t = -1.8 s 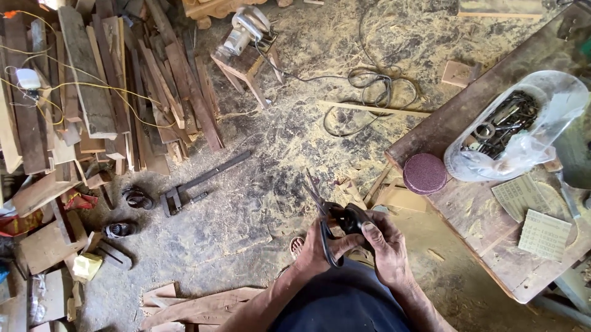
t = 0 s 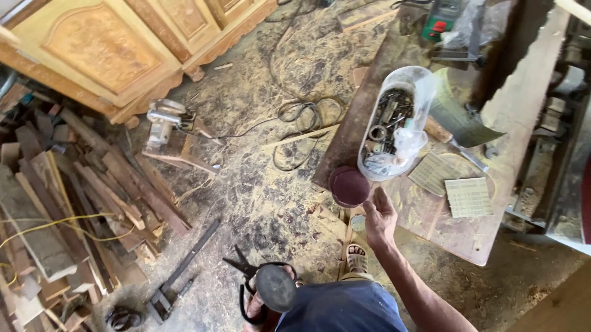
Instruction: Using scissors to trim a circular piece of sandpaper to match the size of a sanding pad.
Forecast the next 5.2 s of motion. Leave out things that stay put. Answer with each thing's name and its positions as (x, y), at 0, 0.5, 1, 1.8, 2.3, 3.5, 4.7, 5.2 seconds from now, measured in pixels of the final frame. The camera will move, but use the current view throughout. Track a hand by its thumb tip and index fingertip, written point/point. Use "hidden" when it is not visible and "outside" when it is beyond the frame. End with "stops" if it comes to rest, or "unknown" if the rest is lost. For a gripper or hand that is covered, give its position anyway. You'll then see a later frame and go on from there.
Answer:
black-handled scissors: hidden hidden (298, 237) (287, 236) (277, 241) (293, 254) (289, 255) (283, 260)
round black sanding pad: hidden hidden (343, 249) (324, 256) (315, 259) (327, 254) (313, 254) (307, 258)
maroon sandpaper piece with pale backing: (432, 174) (438, 165) (356, 228) (323, 237) (313, 238) (326, 237) (315, 239) (307, 242)
right hand: (367, 202)/(382, 187) (430, 177)/(429, 165) (376, 245)/(375, 225) (347, 259)/(335, 236) (341, 263)/(327, 238) (344, 260)/(341, 231) (310, 262)/(314, 240) (293, 268)/(296, 245)

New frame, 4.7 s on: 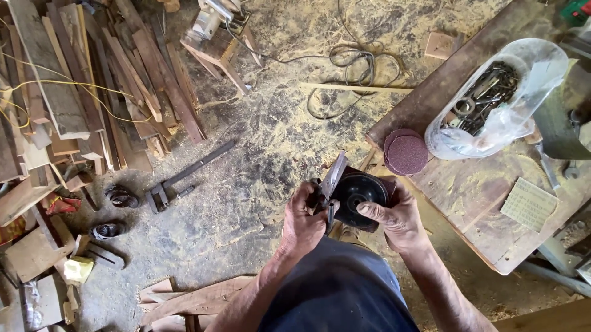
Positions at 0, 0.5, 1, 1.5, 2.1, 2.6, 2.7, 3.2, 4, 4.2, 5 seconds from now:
black-handled scissors: (325, 192) (319, 195) (335, 214) (335, 208) (338, 211) (311, 211) (306, 221) (304, 223) (318, 218) (316, 217) (312, 218)
round black sanding pad: (360, 199) (357, 200) (348, 204) (346, 208) (347, 207) (362, 202) (369, 198) (379, 195) (366, 214) (362, 216) (361, 218)
maroon sandpaper piece with pale backing: (374, 184) (370, 183) (359, 187) (357, 189) (355, 189) (365, 182) (370, 176) (378, 173) (368, 199) (365, 202) (356, 205)
left hand: (338, 198)/(323, 195) (330, 203)/(315, 185) (343, 218)/(326, 187) (346, 220)/(324, 189) (348, 220)/(316, 188) (328, 223)/(306, 212) (318, 237)/(300, 226) (305, 236)/(294, 246) (303, 225)/(304, 230) (302, 221)/(302, 229) (296, 217)/(294, 222)
right hand: (355, 206)/(366, 186) (339, 205)/(347, 184) (374, 214)/(349, 194) (370, 206)/(349, 196) (365, 220)/(357, 210) (365, 212)/(368, 183) (371, 208)/(376, 184) (388, 200)/(384, 208) (369, 233)/(378, 201) (365, 233)/(373, 201) (362, 236)/(364, 207)

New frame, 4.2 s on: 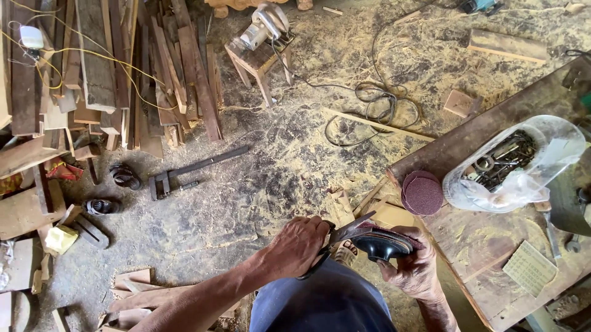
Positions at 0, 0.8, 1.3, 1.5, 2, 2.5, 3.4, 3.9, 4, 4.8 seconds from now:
black-handled scissors: (335, 236) (330, 236) (330, 239) (328, 240) (325, 246) (320, 219) (309, 224) (335, 229) stops
round black sanding pad: (380, 244) (379, 246) (374, 251) (369, 255) (363, 255) (358, 242) (360, 232) (385, 235) (384, 238) (380, 241)
maroon sandpaper piece with pale backing: (386, 231) (376, 232) (366, 238) (361, 245) (361, 247) (371, 222) (375, 211) (392, 217) (391, 221) (383, 226)
left hand: (321, 237)/(319, 245) (315, 232)/(311, 236) (312, 228)/(311, 232) (315, 230)/(312, 231) (312, 233)/(307, 240) (342, 230)/(335, 226) (333, 221)/(330, 217) (322, 240)/(326, 220) (322, 237)/(320, 229) (326, 242)/(320, 229)
right hand: (380, 261)/(393, 232) (376, 264)/(384, 236) (372, 273)/(372, 242) (366, 272)/(362, 246) (366, 270)/(360, 243) (365, 259)/(357, 221) (368, 254)/(371, 209) (379, 255)/(394, 220) (379, 258)/(394, 223) (375, 259)/(383, 226)

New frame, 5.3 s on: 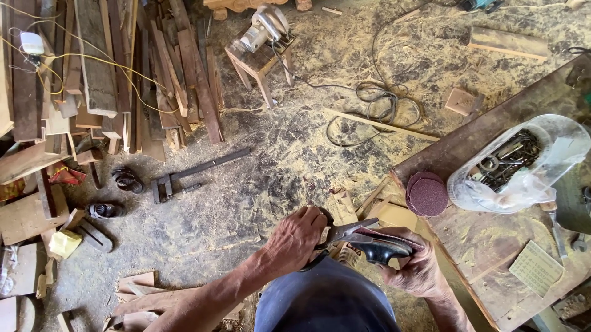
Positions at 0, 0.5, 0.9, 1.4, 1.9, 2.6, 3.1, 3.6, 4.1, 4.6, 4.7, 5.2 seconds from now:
black-handled scissors: (333, 234) (330, 235) (327, 240) (328, 245) (336, 231) (317, 218) (335, 236) (330, 235) (329, 237) (325, 243) (326, 243) (328, 248)
round black sanding pad: (380, 247) (377, 247) (367, 254) (367, 257) (358, 250) (370, 234) (388, 239) (380, 240) (373, 245) (371, 250) (367, 254) (363, 260)
maroon sandpaper piece with pale backing: (381, 235) (371, 233) (360, 243) (361, 248) (359, 239) (373, 212) (388, 221) (375, 225) (366, 231) (362, 239) (365, 242) (363, 249)
left hand: (321, 227)/(321, 230) (316, 224)/(314, 229) (314, 230)/(313, 228) (315, 232)/(310, 238) (344, 248)/(333, 244) (348, 233)/(344, 232) (324, 246)/(324, 239) (322, 240)/(318, 239) (319, 239)/(317, 233) (311, 236)/(307, 241) (313, 238)/(310, 240) (316, 245)/(308, 248)
right hand: (375, 264)/(376, 230) (372, 264)/(369, 234) (363, 268)/(347, 239) (367, 272)/(352, 254) (350, 263)/(350, 238) (365, 253)/(366, 219) (383, 256)/(393, 226) (375, 259)/(385, 223) (372, 262)/(374, 229) (360, 265)/(349, 241) (358, 267)/(343, 245) (355, 277)/(343, 252)

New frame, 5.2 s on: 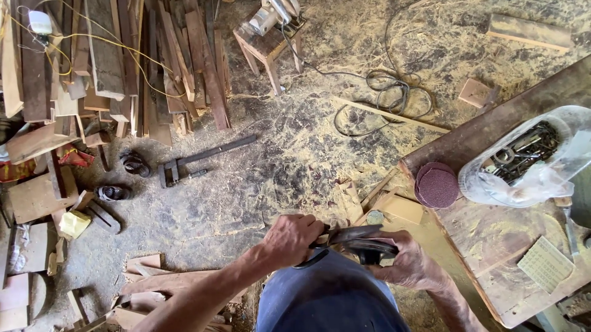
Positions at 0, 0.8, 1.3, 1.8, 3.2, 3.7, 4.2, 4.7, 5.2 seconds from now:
black-handled scissors: (334, 237) (339, 222) (332, 227) (330, 229) (308, 222) (322, 232) (315, 216) (319, 217) (315, 211)
round black sanding pad: (370, 249) (383, 229) (376, 239) (373, 241) (361, 232) (353, 243) (339, 241) (340, 248) (336, 241)
maroon sandpaper piece with pale backing: (371, 239) (386, 213) (374, 225) (371, 229) (370, 217) (360, 242) (363, 237) (441, 190) (442, 193)
left hand: (323, 233)/(314, 236) (339, 237)/(331, 225) (323, 227)/(321, 227) (323, 229)/(316, 225) (333, 247)/(325, 229) (350, 251)/(347, 223) (335, 239)/(343, 221) (335, 241)/(347, 226) (334, 236)/(344, 218)
right hand: (361, 266)/(350, 241) (375, 252)/(385, 218) (372, 260)/(369, 225) (367, 257)/(361, 227) (358, 240)/(353, 218) (364, 231)/(349, 219) (365, 235)/(364, 220) (455, 202)/(462, 204) (490, 232)/(530, 222)

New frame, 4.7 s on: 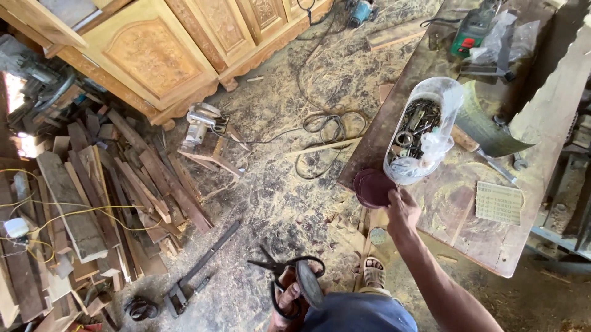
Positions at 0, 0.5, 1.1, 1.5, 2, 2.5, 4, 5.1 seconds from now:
black-handled scissors: (279, 268) (276, 264) (286, 252) (296, 253) (328, 232) (326, 234) (292, 245) (321, 268)
round black sanding pad: (309, 285) (307, 280) (319, 270) (336, 269) (344, 248) (338, 246) (329, 246) (353, 255)
maroon sandpaper piece with pale backing: (499, 203) (499, 203) (494, 195) (450, 207) (353, 238) (348, 238) (331, 229) (351, 239)
left hand: (299, 282)/(309, 262) (300, 278)/(306, 257) (309, 270)/(311, 251) (338, 272)/(323, 249) (336, 258)/(303, 230) (334, 251)/(313, 234) (307, 257)/(289, 249) (302, 284)/(310, 270)
right hand: (388, 193)/(399, 190) (434, 200)/(455, 175) (465, 198)/(503, 177) (458, 223)/(450, 208) (363, 257)/(350, 236) (347, 266)/(343, 240) (327, 264)/(319, 236) (354, 278)/(343, 244)

